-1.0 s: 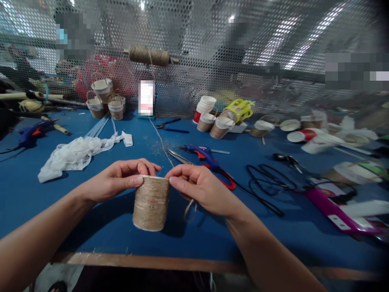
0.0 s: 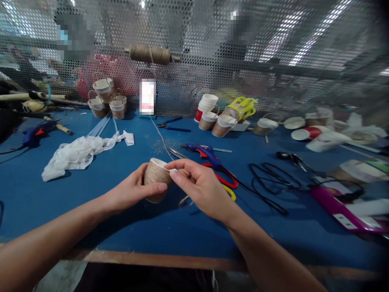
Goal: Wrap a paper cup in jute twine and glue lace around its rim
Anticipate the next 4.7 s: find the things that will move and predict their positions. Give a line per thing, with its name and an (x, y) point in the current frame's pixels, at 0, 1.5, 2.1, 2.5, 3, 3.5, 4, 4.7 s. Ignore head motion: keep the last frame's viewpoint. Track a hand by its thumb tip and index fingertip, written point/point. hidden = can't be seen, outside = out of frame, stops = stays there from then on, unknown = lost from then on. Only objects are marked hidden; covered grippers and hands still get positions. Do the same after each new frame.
twine-wrapped paper cup: (157, 179) (159, 187) (155, 172) (152, 165) (153, 166) (155, 170) (154, 167) (154, 167)
blue hot glue gun: (205, 152) (205, 152) (205, 152) (205, 152) (205, 152) (205, 148) (200, 157) (195, 169)
jute twine strand: (184, 200) (162, 181) (153, 188) (146, 200) (166, 192) (165, 194) (165, 192) (164, 191)
left hand: (170, 184)/(164, 170) (157, 181)/(155, 183) (150, 167)/(149, 170) (146, 160)/(145, 163) (146, 162)/(146, 165) (148, 166)/(148, 169) (145, 160)/(144, 162) (146, 162)/(146, 165)
right hand: (171, 172)/(166, 170) (168, 182)/(166, 188) (154, 202)/(150, 200) (144, 233)/(146, 236) (197, 146)/(196, 152) (208, 150)/(210, 144) (188, 170)/(186, 164) (187, 178)/(184, 171)

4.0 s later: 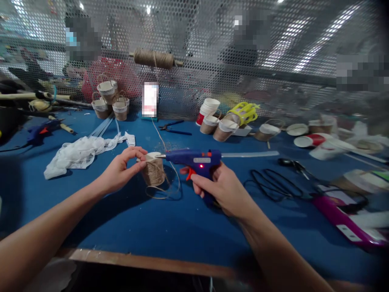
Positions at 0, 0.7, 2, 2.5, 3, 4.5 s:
blue hot glue gun: (199, 161) (195, 173) (193, 173) (192, 175) (195, 173) (195, 170)
right hand: (188, 173)/(186, 168) (186, 182)/(183, 175) (185, 180)/(185, 176) (185, 182)/(184, 173) (188, 181)/(187, 179) (188, 179)/(186, 176)

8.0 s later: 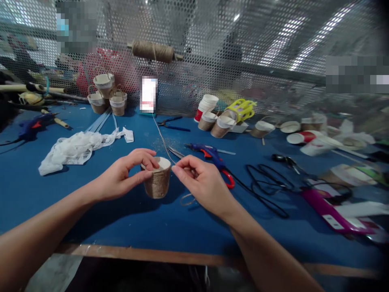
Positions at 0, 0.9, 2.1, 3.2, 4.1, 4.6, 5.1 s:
twine-wrapped paper cup: (157, 178) (160, 195) (156, 193) (151, 164) (150, 153) (161, 171) (158, 165)
jute twine strand: (174, 165) (172, 177) (165, 182) (160, 181) (157, 186) (159, 194) (161, 191)
left hand: (150, 172)/(152, 175) (151, 183)/(154, 180) (157, 178)/(158, 179) (145, 159)/(144, 162) (141, 152)/(141, 155) (150, 164)/(149, 168) (150, 164)/(149, 166)
right hand: (173, 168)/(176, 174) (172, 178)/(171, 184) (165, 182)/(162, 188) (162, 184)/(159, 187) (172, 191)/(168, 199) (212, 157)/(213, 157) (194, 165)/(189, 166)

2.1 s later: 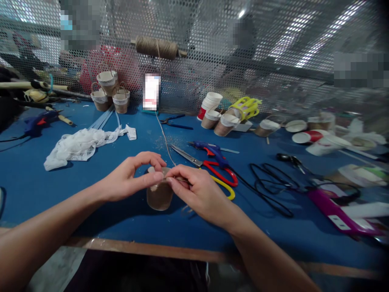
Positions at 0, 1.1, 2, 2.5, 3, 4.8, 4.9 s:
twine-wrapped paper cup: (159, 190) (154, 160) (153, 150) (164, 167) (161, 162) stops
blue hot glue gun: (212, 151) (212, 151) (212, 151) (212, 148) (216, 153) hidden (205, 177)
jute twine strand: (168, 178) (163, 178) (160, 182) (162, 190) stops
left hand: (160, 174)/(162, 176) (149, 156)/(147, 159) (144, 149)/(144, 152) (153, 160)/(152, 165) stops
right hand: (169, 178)/(165, 185) (165, 181)/(162, 183) (175, 188)/(171, 195) (215, 155)/(215, 155) (197, 162)/(192, 164) unknown

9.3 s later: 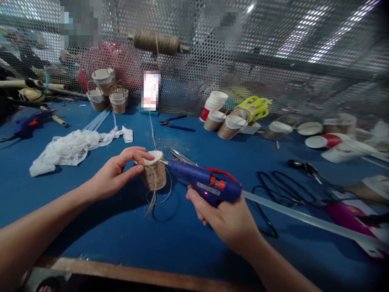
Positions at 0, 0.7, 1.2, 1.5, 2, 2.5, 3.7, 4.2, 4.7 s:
twine-wrapped paper cup: (154, 171) (154, 171) (154, 171) (154, 171) (153, 171) (153, 180) (148, 187) (153, 198) (150, 209)
blue hot glue gun: (207, 183) (200, 189) (207, 181) (203, 187) (209, 177) (215, 154) (212, 161) stops
jute twine strand: (153, 201) (154, 201) (153, 201) (154, 201) (153, 201) (148, 208) (166, 192) (178, 200) (177, 214)
left hand: (143, 166)/(142, 170) (143, 166)/(143, 170) (143, 166)/(142, 170) (143, 166)/(142, 170) (142, 165)/(142, 169) (138, 165)/(136, 168) (144, 175)/(141, 178) (142, 180)/(141, 184) (141, 188)/(139, 192)
right hand: (189, 193)/(184, 194) (182, 198)/(179, 199) (189, 193)/(184, 191) (183, 196)/(181, 199) (190, 185)/(189, 191) (204, 158)/(208, 163) (166, 177)/(165, 183) (172, 178)/(177, 184) (169, 187)/(162, 187)

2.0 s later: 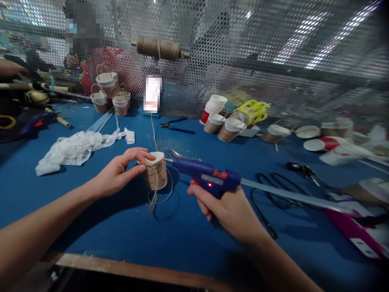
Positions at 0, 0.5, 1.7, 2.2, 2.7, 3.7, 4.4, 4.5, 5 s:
twine-wrapped paper cup: (155, 171) (155, 180) (150, 187) (155, 196) (153, 207) (154, 200) stops
blue hot glue gun: (209, 177) (215, 155) (212, 162) stops
jute twine strand: (155, 200) (150, 207) (168, 191) (179, 198) (178, 212) (169, 217) (169, 220) (169, 221) (162, 192)
left hand: (145, 166)/(144, 169) (141, 165)/(139, 168) (146, 174)/(144, 178) (145, 180)/(144, 183) (144, 186)/(142, 191) (153, 195)/(149, 195) (154, 198)/(158, 187) (149, 181)/(153, 179) (162, 201)/(158, 192)
right hand: (190, 185)/(190, 191) (204, 160)/(208, 164) (168, 177)/(166, 183) (174, 177)/(178, 184) (170, 186)/(164, 186) (166, 195)/(163, 199) (163, 193)/(162, 198) (164, 192)/(163, 197) (163, 192)/(161, 196)

